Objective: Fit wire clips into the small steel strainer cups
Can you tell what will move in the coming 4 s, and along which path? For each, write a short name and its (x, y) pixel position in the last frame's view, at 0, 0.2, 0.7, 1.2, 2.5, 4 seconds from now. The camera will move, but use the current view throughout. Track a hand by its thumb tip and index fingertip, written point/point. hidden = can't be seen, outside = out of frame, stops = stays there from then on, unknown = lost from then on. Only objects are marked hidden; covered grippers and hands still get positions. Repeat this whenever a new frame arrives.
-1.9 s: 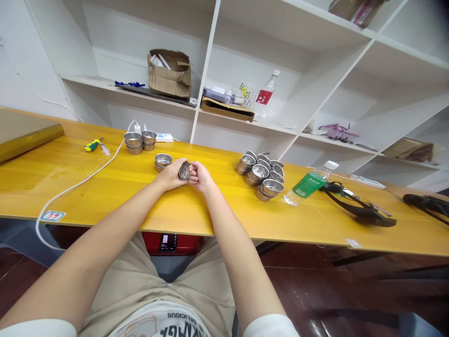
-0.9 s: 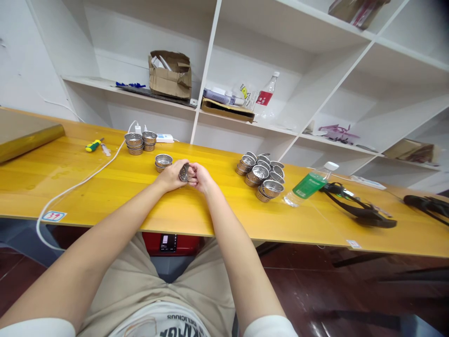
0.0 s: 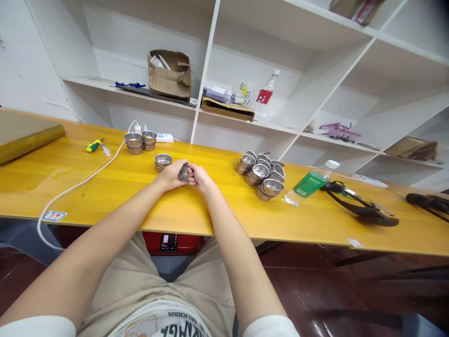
small steel strainer cup: (184, 172) (183, 170) (184, 168) (184, 171) (186, 174) (198, 172)
left hand: (187, 180)/(189, 163) (187, 178)/(188, 162) (187, 176)/(186, 159) (187, 178)/(187, 161) (188, 179)/(189, 164) (171, 167)/(165, 166)
right hand: (187, 163)/(192, 170) (186, 160)/(188, 169) (185, 165)/(190, 169) (186, 166)/(190, 171) (185, 170)/(188, 173) (206, 167)/(208, 167)

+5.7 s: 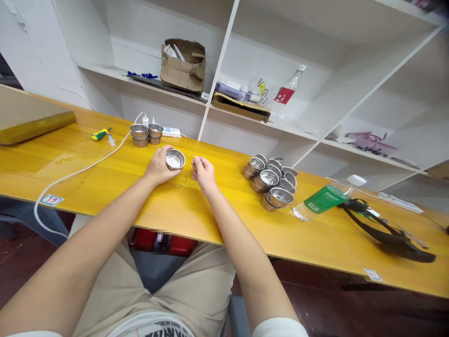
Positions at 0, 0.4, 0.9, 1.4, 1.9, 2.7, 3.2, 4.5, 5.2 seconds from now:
small steel strainer cup: (175, 160) (182, 166) (183, 170) (185, 173) (186, 174) (184, 168) (207, 160) (204, 167) (204, 167)
thin curved wire clip: (186, 180) (186, 180) (186, 180) (186, 180) (186, 180) (186, 180) (186, 180) (186, 180) (179, 187)
left hand: (179, 168)/(172, 149) (184, 175)/(182, 154) (184, 178)/(186, 158) (187, 179)/(191, 161) (188, 180)/(192, 163) (188, 177)/(189, 158) (178, 163)/(173, 148) (172, 168)/(168, 163) (172, 169)/(168, 164)
right hand: (194, 155)/(192, 164) (197, 153)/(199, 165) (194, 156)/(196, 165) (192, 164)/(196, 170) (190, 164)/(195, 170) (189, 168)/(194, 169) (212, 159)/(211, 163) (209, 160)/(211, 160) (185, 185)/(180, 188)

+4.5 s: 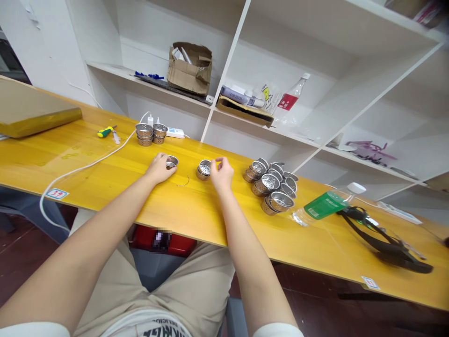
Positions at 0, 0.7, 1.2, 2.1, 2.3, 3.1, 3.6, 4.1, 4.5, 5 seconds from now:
small steel strainer cup: (171, 163) (171, 163) (174, 164) (178, 164) (185, 168) (187, 172) stops
thin curved wire clip: (187, 183) (181, 186) (184, 180) (190, 168) (194, 166) hidden hidden hidden hidden hidden
left hand: (175, 168)/(171, 162) (175, 169)/(171, 163) (177, 169)/(172, 164) (181, 171)/(176, 154) (186, 176)/(184, 156) (188, 181)/(192, 162) stops
right hand: (212, 162)/(214, 161) (187, 185)/(183, 188) (194, 196)/(191, 189) (191, 162)/(192, 171) (195, 157)/(196, 167) (194, 164)/(193, 167) stops

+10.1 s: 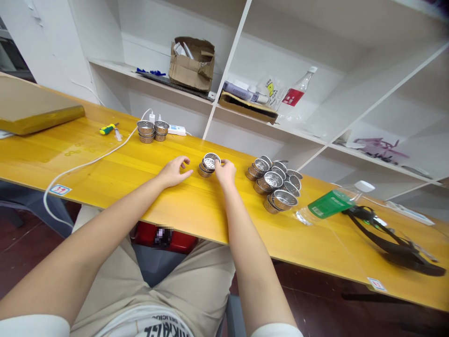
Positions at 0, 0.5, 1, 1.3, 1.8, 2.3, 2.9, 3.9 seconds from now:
small steel strainer cup: (211, 162) (208, 163) (193, 168) (191, 168) (191, 168) (191, 168) (191, 167) (187, 162)
left hand: (192, 171)/(190, 164) (192, 173)/(191, 166) (193, 180)/(195, 162) (193, 180)/(196, 164) (193, 180)/(195, 163) (192, 180)/(195, 164) (194, 181)/(194, 164) (190, 171)/(189, 161)
right hand: (216, 160)/(216, 163) (201, 166)/(211, 152) (189, 173)/(192, 155) (186, 175)/(188, 156) (186, 175)/(188, 156) (186, 175)/(188, 156) (187, 175)/(187, 157) (187, 167)/(200, 147)

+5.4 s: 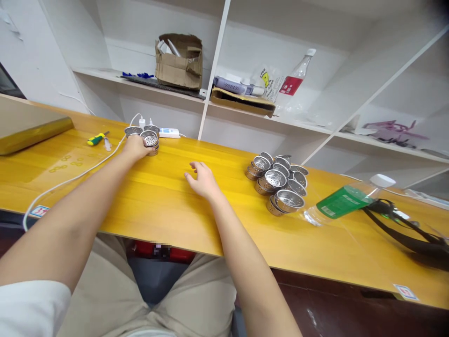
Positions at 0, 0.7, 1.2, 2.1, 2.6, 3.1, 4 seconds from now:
right hand: (187, 173)/(187, 165) (187, 173)/(188, 166) (186, 174)/(187, 167) (186, 176)/(186, 172) stops

